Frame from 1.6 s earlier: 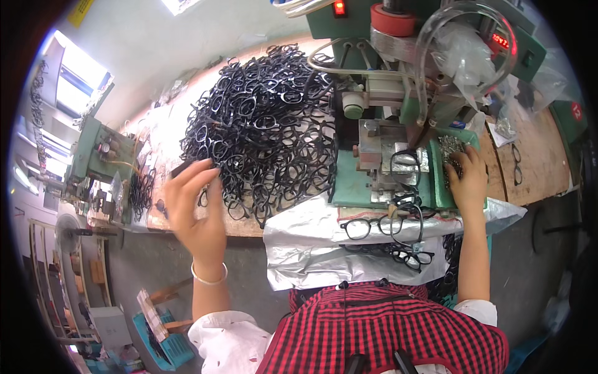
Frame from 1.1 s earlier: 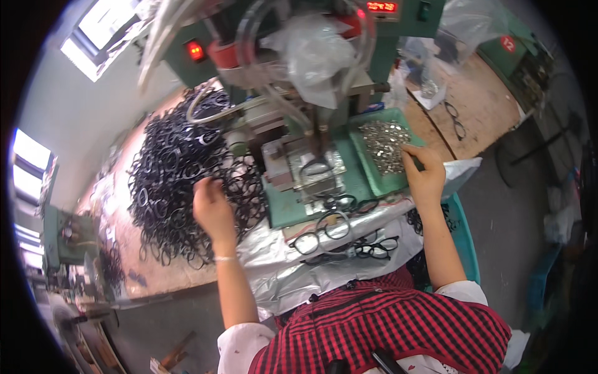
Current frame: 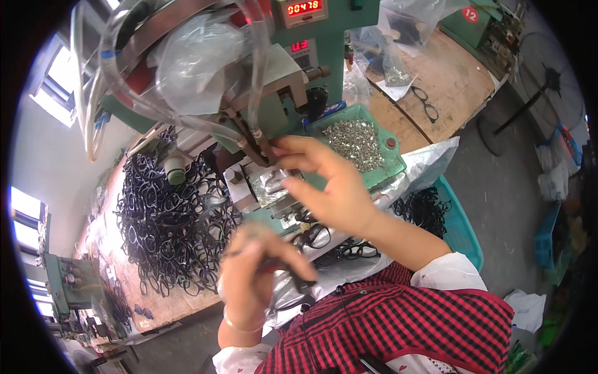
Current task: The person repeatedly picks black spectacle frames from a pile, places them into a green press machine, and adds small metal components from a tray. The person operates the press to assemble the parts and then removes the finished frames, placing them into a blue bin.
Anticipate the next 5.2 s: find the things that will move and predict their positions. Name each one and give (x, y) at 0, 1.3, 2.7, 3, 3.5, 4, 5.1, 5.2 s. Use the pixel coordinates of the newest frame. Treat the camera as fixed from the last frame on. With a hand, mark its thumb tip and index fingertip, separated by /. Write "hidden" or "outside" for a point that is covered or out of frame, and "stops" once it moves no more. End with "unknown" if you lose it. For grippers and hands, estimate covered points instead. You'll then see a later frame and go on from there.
black spectacle frame: (273, 269) (298, 227) (298, 227) hidden hidden hidden hidden hidden
black spectacle frame: hidden hidden (151, 223) (158, 186) (280, 224) (285, 217) (295, 218) (295, 218)
left hand: (247, 237)/(270, 242) (170, 217)/(163, 212) (175, 207)/(163, 197) (169, 181)/(155, 171) (279, 229)/(281, 221) (298, 226)/(302, 216) (181, 238)/(172, 242) (198, 236)/(184, 245)
right hand: (289, 182)/(285, 145) (351, 135)/(347, 129) (274, 171)/(283, 133) (278, 167)/(282, 133) (315, 156)/(307, 133) (334, 140)/(328, 116) (349, 137)/(349, 131) (351, 140)/(351, 134)

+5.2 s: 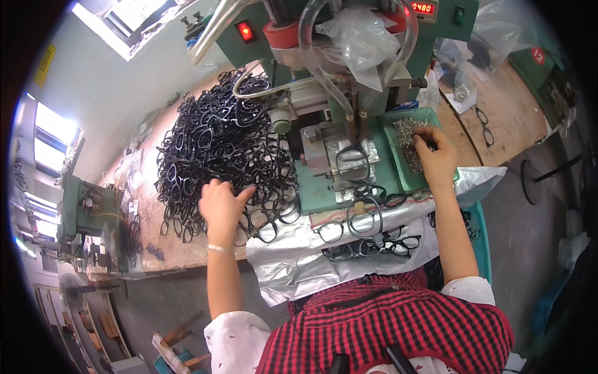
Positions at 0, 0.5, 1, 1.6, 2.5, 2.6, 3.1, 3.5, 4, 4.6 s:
black spectacle frame: hidden (205, 164) (212, 195) (356, 191) (359, 189) (359, 189) (359, 189) (359, 189) hidden hidden
black spectacle frame: hidden hidden hidden hidden hidden hidden (249, 155) (281, 195) (353, 192) (361, 194)
left hand: (247, 188)/(230, 193) (215, 161)/(207, 168) (190, 178)/(229, 169) (365, 176)/(375, 197) (267, 175)/(263, 174) (271, 178)/(265, 177) (233, 154)/(251, 144) (273, 183)/(301, 197) (360, 178)/(368, 200) (341, 232)/(341, 234)
right hand: (420, 139)/(422, 134) (398, 149)/(397, 138) (361, 141)/(370, 110) (420, 152)/(421, 144) (414, 134)/(414, 127) (417, 143)/(418, 136) (382, 140)/(386, 123) (362, 141)/(374, 114) (414, 149)/(415, 140) (425, 136)/(426, 132)

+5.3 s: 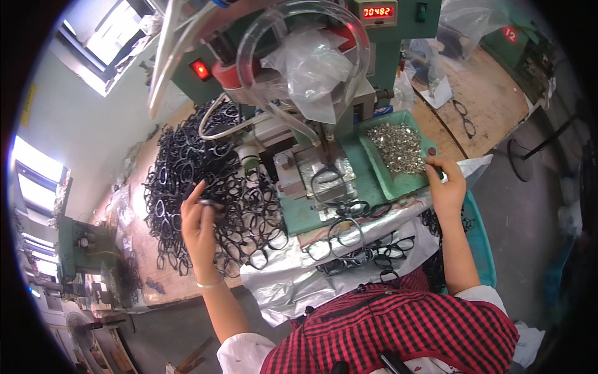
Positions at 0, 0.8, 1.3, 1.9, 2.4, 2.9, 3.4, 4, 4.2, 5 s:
black spectacle frame: (209, 203) (316, 268) (339, 217) (341, 211) (341, 211) (341, 211) (341, 211) hidden hidden hidden
black spectacle frame: hidden hidden hidden hidden hidden (240, 183) (188, 221) (344, 217) stops
left hand: (212, 207)/(216, 201) (319, 271)/(321, 276) (342, 224)/(345, 217) (238, 232)/(235, 229) (237, 178)/(235, 181) (243, 177)/(240, 182) (179, 239)/(178, 213) (337, 219)/(342, 215) (322, 233)/(320, 221) (260, 265)/(256, 259)
right hand: (426, 167)/(426, 160) (327, 162)/(333, 126) (397, 156)/(396, 146) (408, 151)/(406, 145) (423, 165)/(424, 160) (340, 152)/(343, 134) (329, 161)/(338, 125) (384, 150)/(386, 142) (376, 141)/(376, 133) (414, 152)/(414, 146)

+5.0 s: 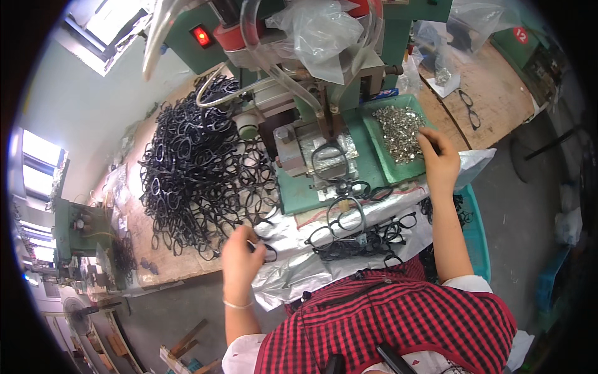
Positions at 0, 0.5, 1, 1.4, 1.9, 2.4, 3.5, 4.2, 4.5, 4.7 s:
black spectacle frame: (254, 245) (254, 204) (200, 228) (339, 189) (341, 191) (341, 191) (341, 191) hidden hidden hidden
black spectacle frame: hidden hidden hidden hidden hidden (240, 203) (200, 218) (341, 189) (348, 202) (346, 208)
left hand: (256, 245)/(252, 239) (237, 194)/(249, 179) (214, 212)/(213, 201) (342, 204)/(357, 188) (215, 234)/(200, 226) (246, 204)/(244, 200) (201, 227)/(207, 207) (345, 202)/(352, 191) (346, 227)/(369, 221) (259, 213)/(261, 201)
right hand: (420, 138)/(421, 132) (346, 131)/(348, 105) (334, 138)/(340, 103) (400, 141)/(400, 132) (407, 125)/(408, 119) (416, 142)/(417, 136) (334, 140)/(341, 106) (410, 147)/(414, 143) (411, 151)/(414, 148) (415, 139)/(415, 135)

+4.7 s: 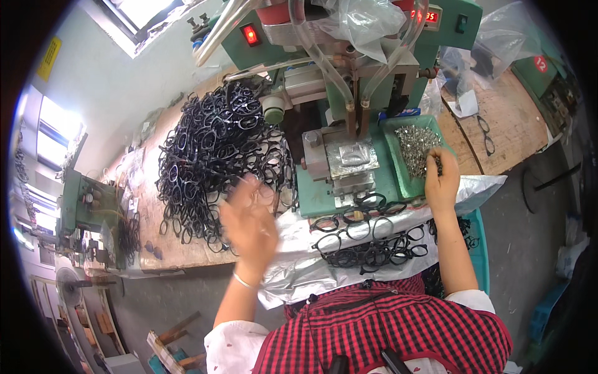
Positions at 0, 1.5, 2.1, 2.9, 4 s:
black spectacle frame: hidden hidden (237, 202) (356, 293) (358, 199)
left hand: (275, 213)/(279, 201) (217, 225)/(217, 220) (228, 187)/(230, 184) (340, 299)/(346, 303) (208, 228)/(210, 221)
right hand: (430, 158)/(430, 154) (415, 145)/(415, 138) (419, 166)/(417, 155) (359, 152)/(369, 115) (419, 143)/(418, 136)

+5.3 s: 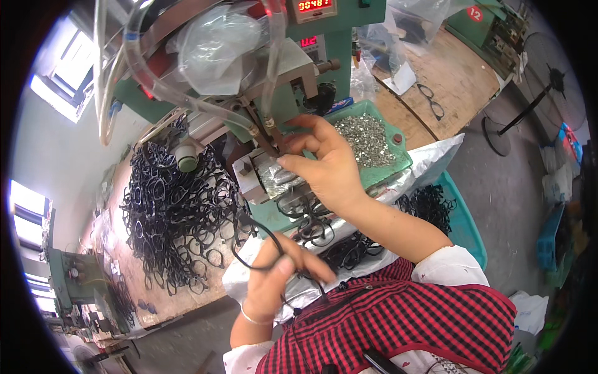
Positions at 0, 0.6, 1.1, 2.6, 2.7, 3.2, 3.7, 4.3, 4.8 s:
black spectacle frame: (277, 266) (292, 214) (303, 220) (303, 220) (303, 220) hidden hidden hidden hidden
black spectacle frame: hidden hidden hidden (278, 287) (286, 290) (299, 209) stops
black spectacle frame: hidden hidden hidden hidden hidden hidden hidden (201, 220) (215, 223)
left hand: (286, 258)/(294, 260) (306, 192)/(317, 207) (174, 239)/(166, 238) (292, 283)/(303, 285) (295, 279)/(308, 288) (302, 194)/(311, 209) (222, 266)/(217, 260) (198, 223)/(195, 213) (194, 207)/(202, 205)
right hand: (286, 161)/(288, 125) (363, 146)/(364, 140) (368, 139)/(368, 132) (286, 163)/(288, 128) (290, 172)/(292, 132) (320, 159)/(314, 153) (338, 139)/(336, 132) (389, 163)/(388, 156) (298, 155)/(302, 126)

